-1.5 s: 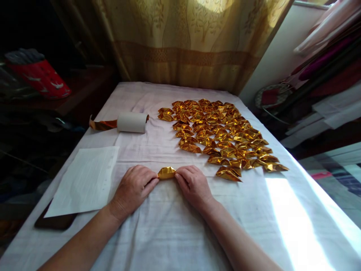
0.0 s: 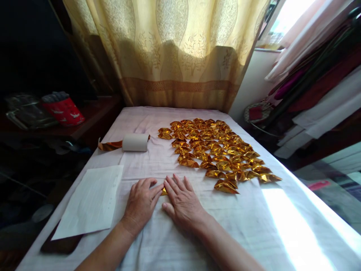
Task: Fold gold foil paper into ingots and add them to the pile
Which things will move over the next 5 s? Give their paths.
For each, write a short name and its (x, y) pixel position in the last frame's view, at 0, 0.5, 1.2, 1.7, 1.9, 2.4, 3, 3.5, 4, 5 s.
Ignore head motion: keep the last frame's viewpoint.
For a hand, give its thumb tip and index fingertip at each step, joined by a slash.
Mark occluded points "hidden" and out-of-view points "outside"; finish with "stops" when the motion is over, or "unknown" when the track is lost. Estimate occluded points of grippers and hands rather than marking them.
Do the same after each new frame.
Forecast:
folded gold foil ingot: (164, 190) (167, 190) (171, 192) (170, 194) (171, 193) (170, 183) (166, 169) (165, 169) (162, 164) hidden
left hand: (159, 191)/(164, 185) (155, 192)/(162, 186) (166, 211)/(168, 191) (161, 198)/(161, 195) (162, 194)/(161, 194) (159, 181)/(158, 181) (155, 168)/(156, 167) (156, 170)/(157, 169) (152, 166)/(152, 165) (129, 157)/(137, 159)
right hand: (161, 204)/(162, 182) (171, 206)/(171, 184) (172, 205)/(172, 184) (177, 196)/(174, 188) (179, 193)/(177, 187) (180, 180)/(176, 179) (175, 170)/(173, 171) (174, 170)/(172, 173) (172, 161)/(173, 165) (153, 141)/(154, 135)

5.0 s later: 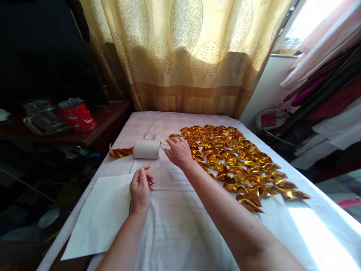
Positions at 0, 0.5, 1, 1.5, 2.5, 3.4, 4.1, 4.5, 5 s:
gold foil sheet with gray backing: (147, 149) (147, 149) (145, 150) (152, 151) (175, 203) (179, 203) stops
left hand: (143, 167)/(149, 168) (141, 166)/(148, 168) (141, 166)/(148, 168) (135, 168)/(136, 166) (170, 196)/(168, 190) (171, 195)/(173, 188) (171, 195)/(172, 194) (173, 192)/(172, 189) (172, 192)/(171, 191)
right hand: (165, 149)/(166, 142) (155, 152)/(155, 148) (153, 154)/(154, 147) (163, 157)/(162, 150) (196, 210)/(184, 200) (192, 202)/(189, 188) (190, 196)/(187, 189) (193, 193)/(190, 196) (193, 193)/(190, 195)

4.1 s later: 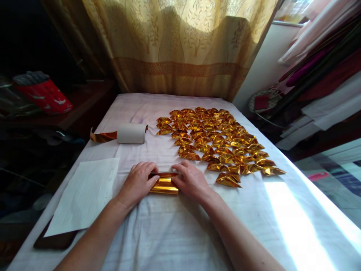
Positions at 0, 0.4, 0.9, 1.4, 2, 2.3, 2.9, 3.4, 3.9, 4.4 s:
left hand: (155, 177)/(156, 176) (157, 174)/(156, 171) (155, 173)/(155, 173) (155, 174)/(155, 171) (160, 181)/(158, 178) (160, 181)/(158, 179) (160, 187)/(159, 178) (163, 186)/(160, 178) (156, 189)/(158, 176) (146, 190)/(156, 176)
right hand: (174, 177)/(171, 171) (177, 174)/(174, 176) (177, 174)/(174, 176) (177, 173)/(175, 175) (173, 175)/(171, 179) (168, 172)/(168, 174) (167, 188)/(170, 181) (181, 187)/(174, 184) stops

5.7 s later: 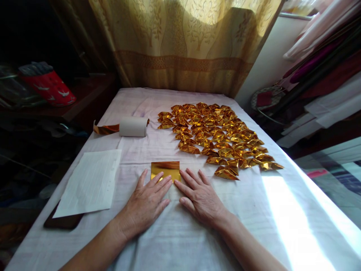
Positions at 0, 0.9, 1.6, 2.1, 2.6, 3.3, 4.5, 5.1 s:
left hand: (171, 200)/(175, 183) (155, 181)/(154, 187) (154, 174)/(150, 178) (154, 172)/(148, 178) (154, 172)/(156, 169) (171, 192)/(173, 178) (173, 192)/(174, 177) (158, 194)/(160, 179)
right hand: (179, 199)/(173, 182) (176, 181)/(174, 179) (178, 174)/(179, 178) (178, 171)/(181, 176) (178, 171)/(181, 176) (178, 172)/(181, 172) stops

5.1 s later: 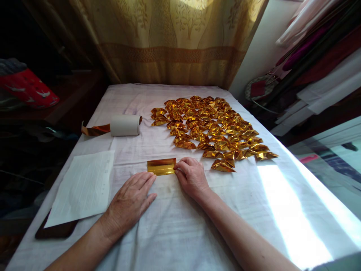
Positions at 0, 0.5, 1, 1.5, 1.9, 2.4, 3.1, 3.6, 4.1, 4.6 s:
gold foil sheet with gray backing: (161, 166) (162, 166) (162, 166) (164, 168) (166, 170) (172, 171) (164, 171) (163, 170) (164, 174) (164, 173)
left hand: (154, 193)/(156, 177) (161, 187)/(162, 173) (160, 191)/(163, 175) (149, 184)/(152, 176) (150, 184)/(153, 181) (157, 193)/(160, 190) (154, 188)/(156, 170) (153, 184)/(161, 177) (157, 188)/(161, 186) (154, 179)/(154, 174)
right hand: (177, 169)/(174, 169) (176, 169)/(174, 169) (171, 182)/(166, 173) (178, 178)/(173, 173) (179, 170)/(178, 159) (184, 174)/(180, 170) (166, 192)/(151, 180) (175, 181)/(173, 171) (177, 185)/(174, 183) (178, 178)/(179, 181)

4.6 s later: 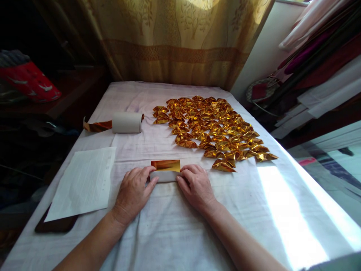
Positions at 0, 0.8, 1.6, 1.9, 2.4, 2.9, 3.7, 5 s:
left hand: (155, 176)/(155, 171) (155, 178)/(157, 176) (169, 178)/(158, 174) (154, 180)/(147, 180) (151, 181)/(151, 170) (152, 182)/(149, 179) (151, 181)/(155, 180) (165, 192)/(164, 171)
right hand: (179, 176)/(179, 179) (175, 175)/(177, 176) (180, 176)/(182, 176) (181, 176)/(182, 175) (181, 176)/(181, 170) (178, 180)/(180, 169) (183, 178)/(180, 176) (183, 173)/(177, 161)

